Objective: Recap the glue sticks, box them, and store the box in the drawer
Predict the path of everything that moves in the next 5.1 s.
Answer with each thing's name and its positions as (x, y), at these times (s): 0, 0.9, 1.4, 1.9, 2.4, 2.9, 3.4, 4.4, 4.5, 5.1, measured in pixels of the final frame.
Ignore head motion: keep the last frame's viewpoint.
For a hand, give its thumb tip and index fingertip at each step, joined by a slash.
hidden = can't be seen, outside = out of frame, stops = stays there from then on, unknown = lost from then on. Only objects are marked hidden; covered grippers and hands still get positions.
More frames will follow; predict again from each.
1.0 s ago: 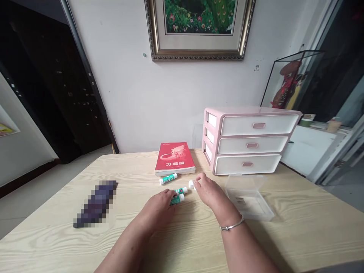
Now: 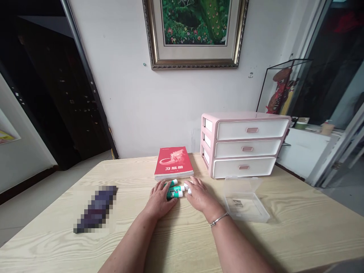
left hand: (175, 198)/(172, 181) (173, 192)/(171, 181) (145, 208)/(154, 260) unknown
right hand: (189, 194)/(184, 182) (189, 185)/(187, 179) (204, 198)/(206, 242) unknown

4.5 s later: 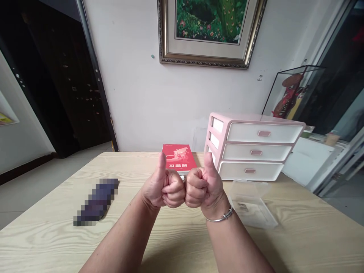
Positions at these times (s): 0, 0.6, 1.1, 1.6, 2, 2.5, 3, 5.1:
green and white glue stick: (178, 196) (178, 196) (178, 196) (178, 196) (178, 196) (178, 196) (179, 195) (180, 186)
white glue stick cap: (197, 194) (197, 194) (197, 194) (197, 194) (197, 194) (197, 194) (196, 188) (191, 180)
left hand: (162, 152)/(162, 187) (154, 158)/(158, 194) (149, 161)/(154, 198) (148, 162)/(155, 201) (148, 162)/(156, 201) (166, 156)/(165, 178) (180, 200)/(180, 194) (184, 188)/(183, 188)
right hand: (208, 152)/(206, 183) (208, 157)/(204, 190) (207, 160)/(201, 193) (209, 159)/(205, 196) (209, 158)/(205, 195) (196, 157)/(201, 172) (195, 192)/(194, 187) (192, 177)/(189, 175)

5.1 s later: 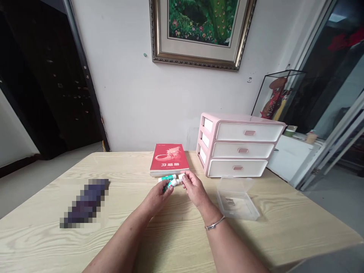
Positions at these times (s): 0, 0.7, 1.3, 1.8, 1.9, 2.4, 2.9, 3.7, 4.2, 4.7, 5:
green and white glue stick: (171, 184) (169, 185) (169, 188) (169, 189) (169, 189) (171, 188) (170, 189) (169, 190) (170, 189) (162, 192) (157, 190)
white glue stick cap: (181, 177) (176, 181) (174, 185) (174, 185) (174, 186) (177, 186) (176, 187) (174, 187) stops
left hand: (174, 186)/(174, 186) (173, 187)/(173, 184) (174, 189)/(175, 187) (174, 190)/(173, 193) (174, 190)/(173, 195) (175, 191)/(175, 188) (174, 192)/(177, 190) (174, 191)/(177, 189) (174, 193)/(175, 188) (166, 178)/(164, 195) (159, 178)/(159, 193)
right hand: (183, 175)/(180, 173) (179, 182)/(175, 176) (176, 185)/(173, 180) (176, 185)/(172, 182) (175, 185)/(172, 183) (176, 180)/(178, 189) (174, 185)/(173, 187) (175, 183)/(173, 183) (175, 181)/(176, 188) (179, 177)/(174, 186) (191, 170)/(185, 179)

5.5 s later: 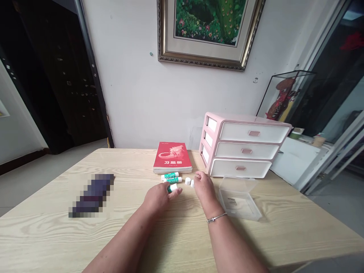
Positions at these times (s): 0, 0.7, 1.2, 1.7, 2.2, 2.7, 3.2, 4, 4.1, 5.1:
green and white glue stick: (170, 189) (176, 194) (174, 197) (211, 192) (231, 199) stops
green and white glue stick: (173, 180) (175, 180) (174, 182) (168, 184) (168, 184) (168, 182) (176, 185) stops
white glue stick cap: (175, 187) (244, 202) stops
white glue stick cap: (192, 183) (194, 180) (192, 184) (190, 188) (190, 188) (191, 186) (189, 181) (185, 184) stops
left hand: (178, 187)/(170, 193) (172, 183)/(174, 179) (169, 186)/(170, 181) (164, 189)/(167, 182) (166, 188)/(166, 183) (167, 185)/(167, 183) (179, 189)/(179, 189) (179, 190)/(180, 193) (179, 191)/(180, 194) (181, 190)/(182, 191)
right hand: (197, 177)/(196, 173) (193, 179)/(193, 176) (178, 196)/(174, 194) (217, 197)/(213, 191) (238, 199)/(234, 195) (189, 187)/(193, 186) (193, 177)/(190, 177) (187, 186)/(185, 180) stops

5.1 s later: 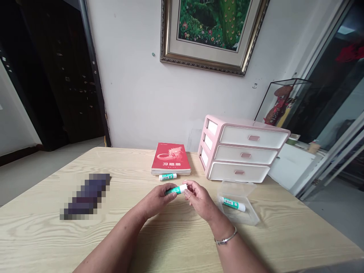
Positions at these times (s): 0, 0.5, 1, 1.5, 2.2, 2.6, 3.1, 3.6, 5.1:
green and white glue stick: (176, 190) (178, 193) (181, 194) (183, 196) (167, 196) (183, 197) (223, 199) (231, 209) (236, 215)
green and white glue stick: (168, 177) (168, 177) (168, 177) (168, 177) (168, 177) (168, 177) (168, 177) (168, 177) (174, 186)
white glue stick cap: (184, 188) (185, 191) (188, 193) (188, 194) (170, 189) (185, 196) hidden hidden (246, 218)
left hand: (179, 193)/(180, 194) (179, 197)/(180, 194) (177, 198)/(181, 195) (179, 202)/(183, 196) (170, 181)/(168, 200) (184, 190)/(183, 202) (182, 191)/(183, 186) (173, 182)/(174, 188) (174, 190)/(175, 188)
right hand: (185, 189)/(182, 184) (186, 183)/(186, 196) (188, 182)/(189, 200) (188, 183)/(188, 193) (187, 184)/(182, 190) (178, 201)/(179, 195) (227, 205)/(223, 198) (240, 208)/(234, 205) (183, 182)/(181, 176)

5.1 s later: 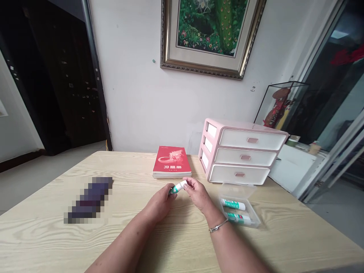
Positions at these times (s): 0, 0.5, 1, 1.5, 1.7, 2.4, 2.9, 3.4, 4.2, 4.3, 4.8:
green and white glue stick: (176, 189) (175, 193) (177, 192) (181, 195) (181, 197) (171, 195) (166, 198) (181, 197) (234, 206) (232, 207) (236, 207)
white glue stick cap: (184, 184) (181, 189) (182, 189) (184, 193) (185, 194) (175, 187) (169, 189) (184, 194) (248, 209) (246, 210) hidden
left hand: (175, 193)/(176, 190) (179, 197)/(179, 199) (179, 196)/(180, 197) (181, 201)/(182, 200) (182, 202)/(182, 206) (174, 183)/(177, 195) (169, 182)/(169, 197) (182, 191)/(181, 204) (177, 193)/(177, 196) (176, 192)/(175, 197) (178, 198)/(176, 200)
right hand: (184, 184)/(182, 179) (181, 189)/(179, 185) (182, 184)/(181, 188) (187, 184)/(183, 187) (185, 184)/(181, 188) (188, 179)/(182, 185) (182, 184)/(178, 188) (175, 203)/(178, 193) (245, 213)/(242, 204) (243, 213)/(239, 205) (251, 219)/(241, 214)

